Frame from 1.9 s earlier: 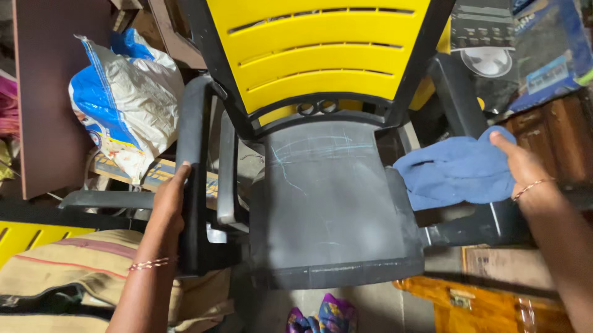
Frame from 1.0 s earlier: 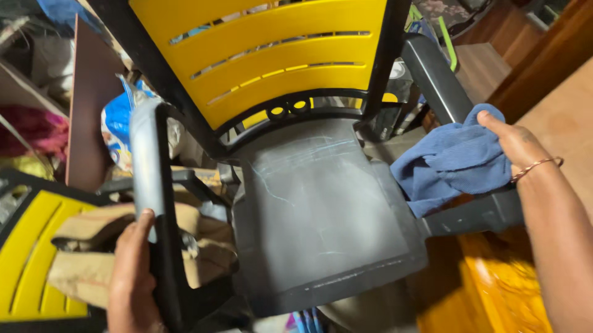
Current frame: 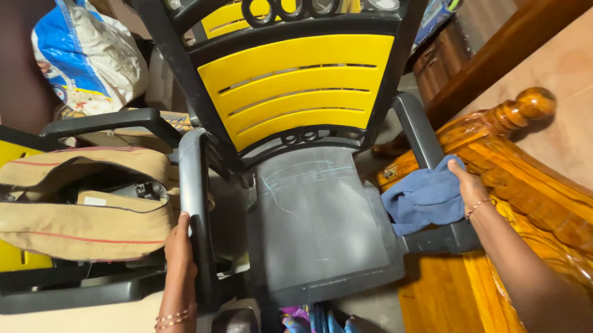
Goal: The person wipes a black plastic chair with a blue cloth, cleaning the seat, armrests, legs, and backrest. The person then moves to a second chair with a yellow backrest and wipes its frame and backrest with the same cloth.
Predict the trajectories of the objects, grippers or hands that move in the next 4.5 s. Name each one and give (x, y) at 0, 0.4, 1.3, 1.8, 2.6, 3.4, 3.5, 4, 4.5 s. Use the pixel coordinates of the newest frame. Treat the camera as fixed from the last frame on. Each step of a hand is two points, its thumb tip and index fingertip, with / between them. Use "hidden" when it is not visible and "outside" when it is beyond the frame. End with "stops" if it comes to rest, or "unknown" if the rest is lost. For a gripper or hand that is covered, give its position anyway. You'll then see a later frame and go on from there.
blue cloth: (424, 197) (420, 196) (413, 191) (367, 198) (325, 221) (366, 241) (362, 247) (388, 234) (321, 176)
left hand: (182, 214)/(197, 224) (185, 208)/(202, 214) (214, 194)/(208, 208) (224, 201)/(213, 212) (236, 205)/(212, 200) (244, 206)/(219, 194) (278, 217)/(263, 202) (321, 235)/(301, 225) (287, 221)/(267, 216)
right hand: (452, 163)/(443, 171) (446, 163)/(437, 173) (434, 159)/(445, 173) (368, 184)/(362, 184) (312, 226)/(317, 207) (357, 246)/(364, 228) (350, 253)/(358, 238) (391, 237)/(396, 221) (309, 178)/(320, 159)

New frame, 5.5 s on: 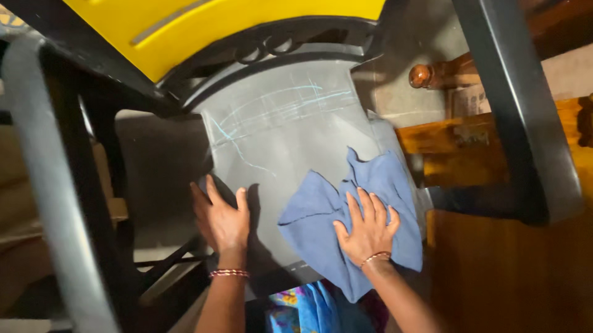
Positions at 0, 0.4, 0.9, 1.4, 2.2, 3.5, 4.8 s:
black plastic armchair with yellow backrest: (292, 143) (292, 143) (292, 143) (292, 143) (300, 167) (299, 170) (319, 187)
blue cloth: (350, 220) (340, 218) (339, 239) (394, 220) (383, 235) (356, 231) (348, 240)
left hand: (243, 192)/(206, 178) (221, 163)/(201, 145) (253, 196)/(232, 168) (355, 261)/(354, 254) (364, 241)/(366, 220) (354, 235)/(356, 221) (365, 249)/(370, 229)
right hand: (338, 224)/(352, 198) (329, 210)/(340, 189) (326, 228)/(334, 213) (393, 229)/(397, 221) (386, 229)/(391, 215) (379, 222)/(381, 214) (366, 222)/(371, 219)

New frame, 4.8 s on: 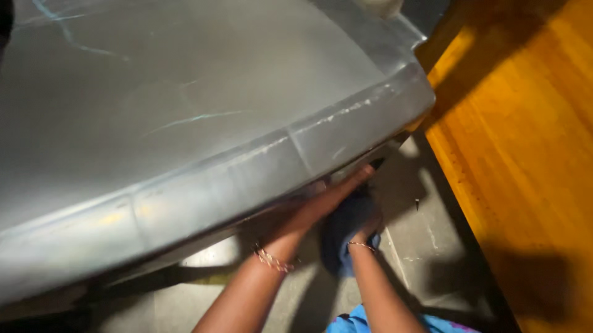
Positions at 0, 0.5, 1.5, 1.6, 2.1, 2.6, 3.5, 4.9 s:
black plastic armchair with yellow backrest: (204, 69) (189, 92) hidden hidden hidden outside hidden (50, 102)
blue cloth: (347, 229) (330, 208) (304, 179) (304, 167) (291, 143) (282, 105) (96, 290) (166, 169)
left hand: (352, 168)/(354, 150) (236, 165)/(247, 158) unknown
right hand: (360, 183)/(366, 179) (343, 173)/(357, 170) (333, 136)/(351, 125) (339, 111)/(361, 98) (333, 64)/(385, 10) (319, 29)/outside outside (192, 215)/(189, 198)

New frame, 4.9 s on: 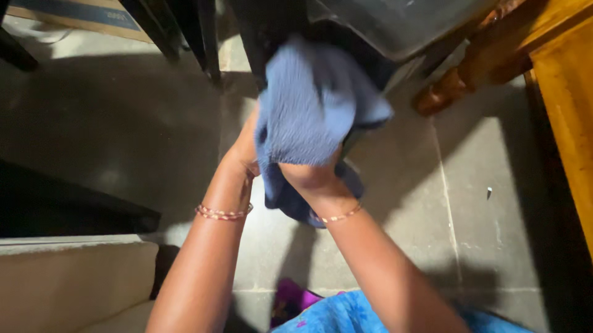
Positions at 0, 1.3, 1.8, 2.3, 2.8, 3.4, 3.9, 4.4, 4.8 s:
black plastic armchair with yellow backrest: (343, 19) (347, 27) (341, 44) (353, 9) outside outside outside hidden hidden
blue cloth: (310, 120) (290, 220) (291, 238) (294, 238) (291, 134) (290, 146) (286, 223) (318, 145) (379, 175)
left hand: (281, 110)/(287, 84) (287, 99)/(304, 92) (290, 105)/(304, 96) (286, 100)/(304, 99) (216, 75)/(297, 78) (218, 79)/(294, 74) (277, 103)/(303, 77) (279, 74)/(311, 49) (329, 99)/(329, 83)
right hand: (321, 169)/(323, 153) (289, 206)/(298, 177) (299, 213)/(300, 192) (309, 210)/(300, 186) (267, 149)/(289, 125) (274, 153)/(278, 129) (294, 204)/(292, 193) (325, 131)/(379, 88) (396, 151)/(460, 86)

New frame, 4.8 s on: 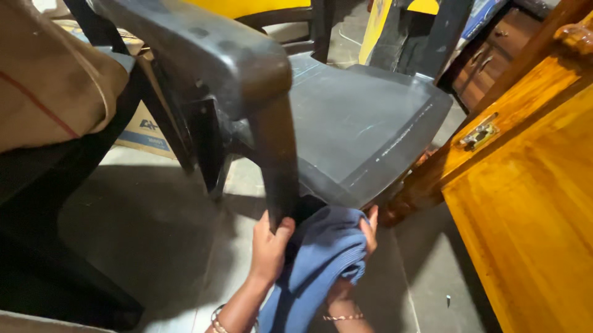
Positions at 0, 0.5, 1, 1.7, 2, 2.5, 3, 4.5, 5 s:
black plastic armchair with yellow backrest: (334, 116) (335, 81) (331, 84) (325, 99) (335, 108) (373, 103) (343, 92) (314, 87) (332, 129)
blue cloth: (315, 259) (406, 217) (310, 190) (367, 204) (402, 208) (445, 214) (503, 152) (332, 202) (304, 204)
left hand: (290, 218)/(291, 210) (371, 167)/(356, 158) (269, 66)/(236, 30) (281, 52)/(225, 1) (306, 63)/(285, 29) (323, 83)/(321, 8) outside (161, 119)/(178, 66) (272, 142)/(212, 109)
right hand: (321, 245)/(350, 213) (406, 168)/(403, 154) (345, 162)/(401, 123) (401, 164)/(414, 149) (433, 157)/(443, 151) (478, 154)/(488, 151) outside (348, 150)/(355, 146) (307, 208)/(303, 193)

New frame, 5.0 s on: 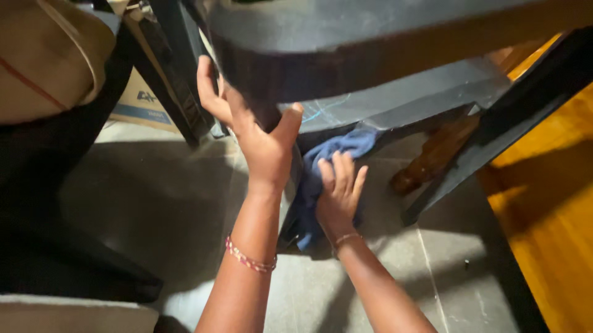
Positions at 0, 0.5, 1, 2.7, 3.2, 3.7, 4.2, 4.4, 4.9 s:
black plastic armchair with yellow backrest: (371, 93) (357, 84) (364, 89) (327, 160) (311, 140) (312, 145) (322, 157) (320, 159) (325, 158)
blue cloth: (324, 176) (323, 180) (318, 163) (285, 266) (340, 157) (351, 176) (318, 238) (317, 240) (313, 260)
left hand: (297, 108)/(230, 68) (297, 119)/(240, 104) (307, 150)/(245, 100) (310, 153)/(280, 130) (307, 156)/(271, 127) (312, 160)/(254, 138) (307, 181)/(269, 144) (304, 179)/(272, 144) (307, 180)/(276, 146)
right hand: (327, 180)/(323, 165) (340, 152)/(337, 131) (317, 145)/(322, 130) (278, 263)/(284, 242) (336, 158)/(346, 137) (347, 184)/(362, 167) (282, 239)/(283, 221) (280, 251)/(276, 231) (291, 286)/(281, 272)

